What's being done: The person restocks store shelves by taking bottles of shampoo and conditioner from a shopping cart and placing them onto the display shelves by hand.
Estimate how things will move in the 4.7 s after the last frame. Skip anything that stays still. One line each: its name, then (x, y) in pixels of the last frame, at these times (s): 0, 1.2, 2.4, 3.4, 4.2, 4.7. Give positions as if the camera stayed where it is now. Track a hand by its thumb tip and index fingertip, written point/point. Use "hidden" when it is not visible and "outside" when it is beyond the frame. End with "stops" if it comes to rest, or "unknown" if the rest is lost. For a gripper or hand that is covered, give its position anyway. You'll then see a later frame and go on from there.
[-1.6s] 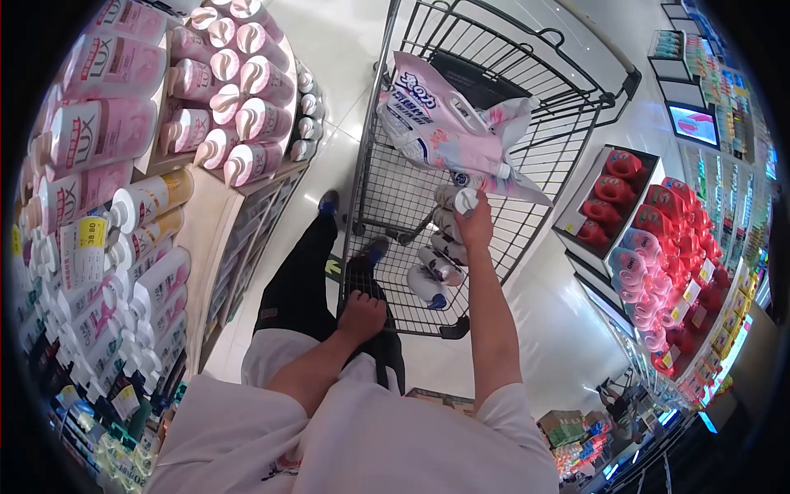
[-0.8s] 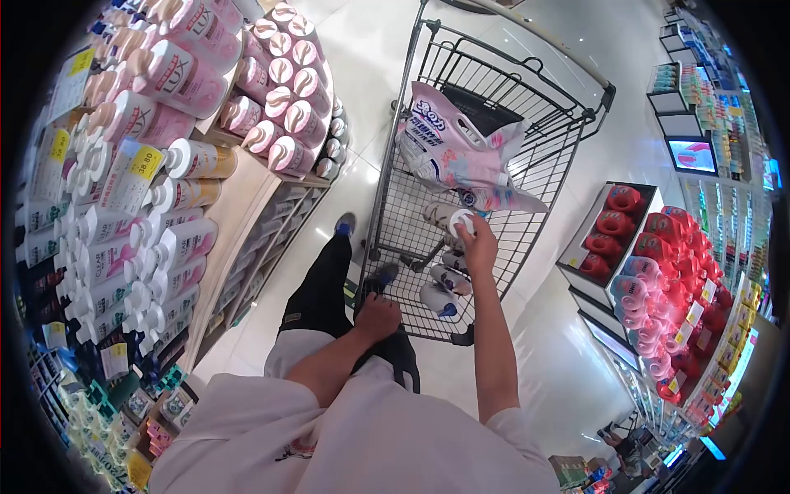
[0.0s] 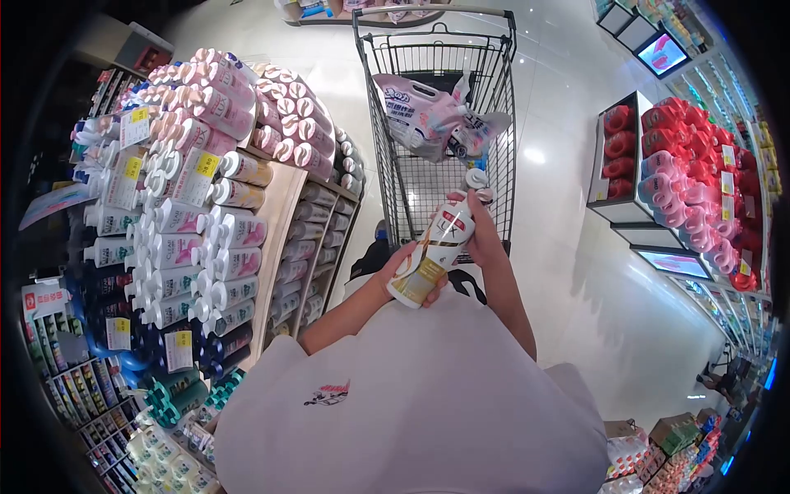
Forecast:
white and gold LUX pump bottle: (436, 248) (444, 231) (301, 194) (259, 212) (262, 217) (255, 208)
left hand: (411, 239)/(451, 262) (440, 262)/(417, 223) (241, 180)/(239, 168) (223, 193)/(217, 188) (228, 202)/(222, 195) (230, 193)/(223, 188)
right hand: (470, 192)/(450, 196) (450, 216)/(452, 199) (255, 205)/(259, 167) (235, 211)/(226, 187) (244, 217)/(230, 193) (293, 195)/(293, 173)

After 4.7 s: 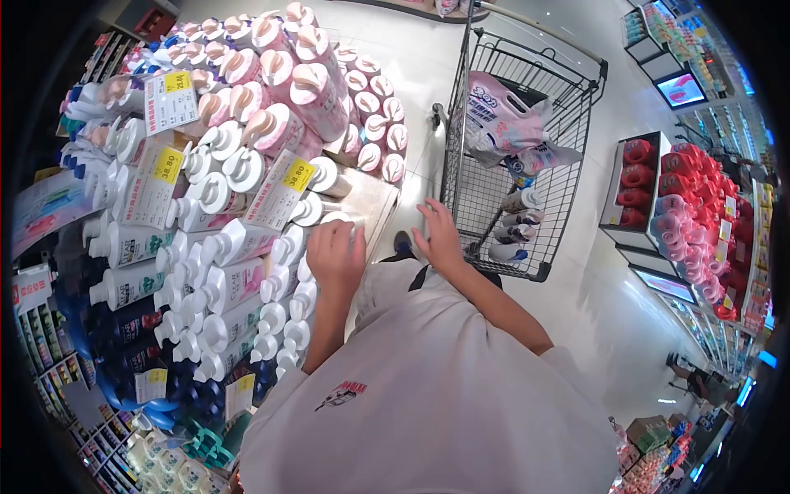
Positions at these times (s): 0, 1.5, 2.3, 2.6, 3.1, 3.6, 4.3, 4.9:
white and gold LUX pump bottle: (521, 200) (513, 207) (514, 191) (525, 179) (497, 229) (494, 235) (488, 216) (468, 232)
wire shopping cart: (518, 161) (510, 183) (514, 168) (526, 156) (537, 145) stops
left hand: (359, 230)/(351, 224) (484, 256)/(478, 256) (485, 253)/(477, 249) (496, 238)/(486, 231) (488, 230)/(510, 233) (492, 232)/(528, 252) (473, 207)/(484, 214) (483, 236)/(469, 224)
right hand: (415, 231)/(421, 206) (527, 202)/(537, 187) (528, 184)/(539, 184) (542, 182)/(554, 182) (565, 189)/(553, 198) (560, 212)/(516, 186) (494, 208)/(513, 178) (458, 257)/(464, 213)

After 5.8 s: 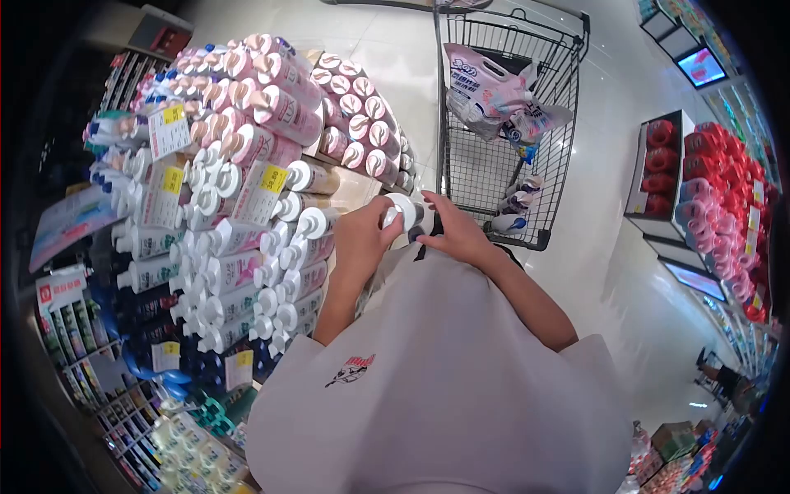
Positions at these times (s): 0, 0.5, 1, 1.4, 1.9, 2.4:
white and gold LUX pump bottle: (406, 216) (339, 189) stops
left hand: (401, 218)/(389, 206) (326, 186)/(316, 181) (322, 185)/(314, 179) (322, 188)/(312, 184) (419, 203)/(416, 200) (451, 245)/(445, 230)
right hand: (422, 237)/(426, 194) (484, 232)/(489, 222) (500, 245)/(503, 240) (505, 244)/(508, 241) (514, 238)/(518, 237) (511, 234)/(520, 224)

